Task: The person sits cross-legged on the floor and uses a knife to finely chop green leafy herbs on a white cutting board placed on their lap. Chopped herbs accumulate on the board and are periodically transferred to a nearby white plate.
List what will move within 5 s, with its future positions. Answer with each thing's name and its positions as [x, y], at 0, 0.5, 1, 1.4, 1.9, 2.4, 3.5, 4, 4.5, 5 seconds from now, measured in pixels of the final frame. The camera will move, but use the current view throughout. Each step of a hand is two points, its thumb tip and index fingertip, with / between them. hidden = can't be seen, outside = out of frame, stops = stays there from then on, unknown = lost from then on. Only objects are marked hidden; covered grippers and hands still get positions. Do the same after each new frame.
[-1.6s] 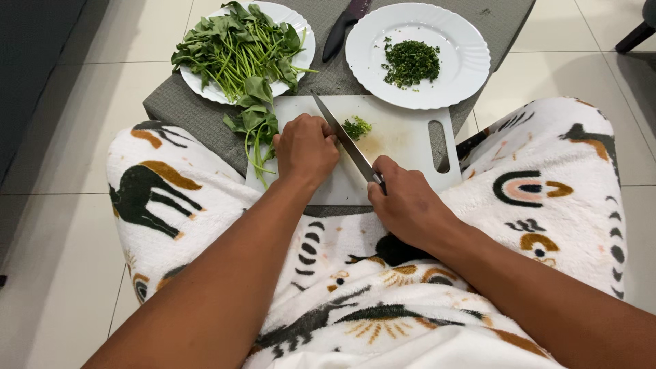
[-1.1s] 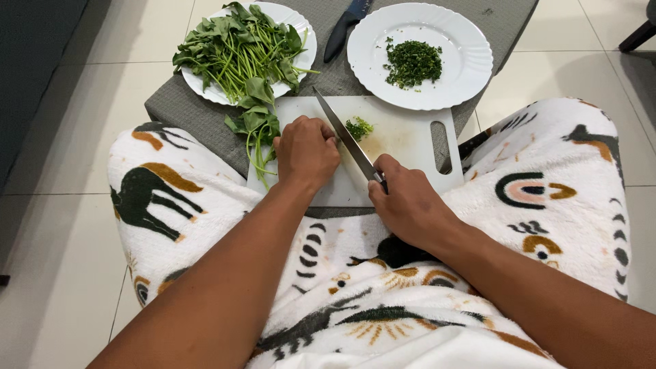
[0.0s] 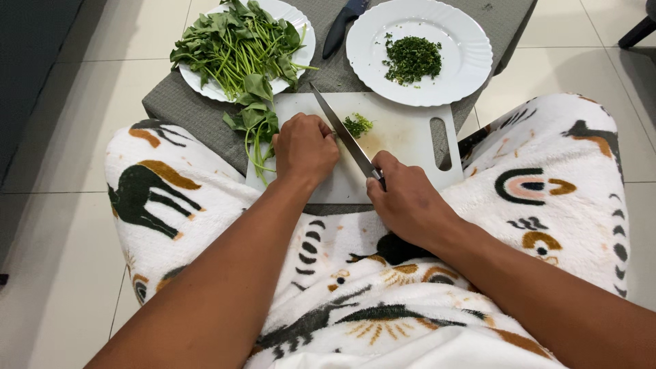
chef's knife with black handle: [356, 151] [351, 149] [353, 151] [351, 149] [353, 152] [349, 150] [353, 146] [351, 150] [356, 142] [372, 135]
left hand: [331, 137]/[328, 140] [330, 139]/[330, 142] [331, 136]/[330, 140] [331, 137]/[330, 141] [329, 139]/[329, 141] [331, 137]/[329, 140] [304, 122]/[308, 114] [330, 133]/[329, 133] [327, 132]/[332, 130] [345, 159]/[350, 126]
right hand: [369, 182]/[377, 177] [366, 181]/[374, 176] [366, 182]/[374, 176] [365, 180]/[373, 176] [368, 186]/[376, 182] [363, 179]/[371, 175] [366, 179]/[373, 179] [362, 178]/[372, 175] [364, 171]/[374, 173] [378, 161]/[379, 167]

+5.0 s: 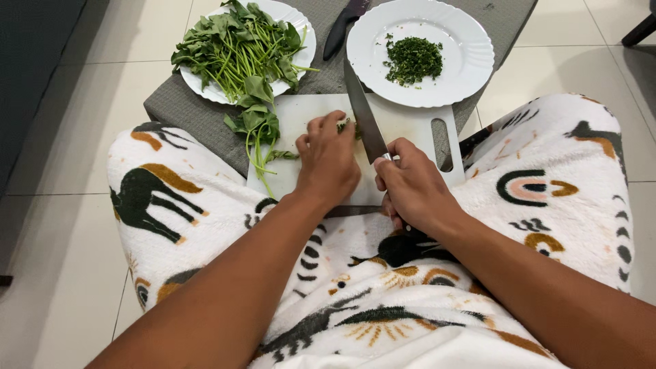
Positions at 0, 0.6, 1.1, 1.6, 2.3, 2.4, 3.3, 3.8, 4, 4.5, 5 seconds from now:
chef's knife with black handle: [371, 135] [335, 154] [378, 144] [387, 140] [402, 132] [402, 130] [396, 142] [392, 147] [390, 145] [388, 146] [403, 135]
small pile of chopped herbs: [352, 128] [351, 129] [377, 120] [379, 119] [382, 117] stops
left hand: [345, 160]/[350, 126] [287, 122]/[285, 92] [336, 148]/[321, 125] [357, 119]/[362, 114] [383, 133]/[359, 101] [373, 140]/[336, 110] [352, 135]/[367, 95] [374, 139]/[384, 107] [359, 137]/[366, 120] [359, 121]/[357, 98] [372, 124]/[364, 80]
right hand: [377, 162]/[378, 168] [348, 181]/[355, 186] [387, 172]/[393, 176] [397, 170]/[402, 171] [411, 158]/[412, 167] [413, 161]/[414, 168] [408, 174]/[414, 163] [402, 178]/[410, 163] [402, 178]/[410, 162] [400, 180]/[408, 164] [417, 151]/[411, 157]

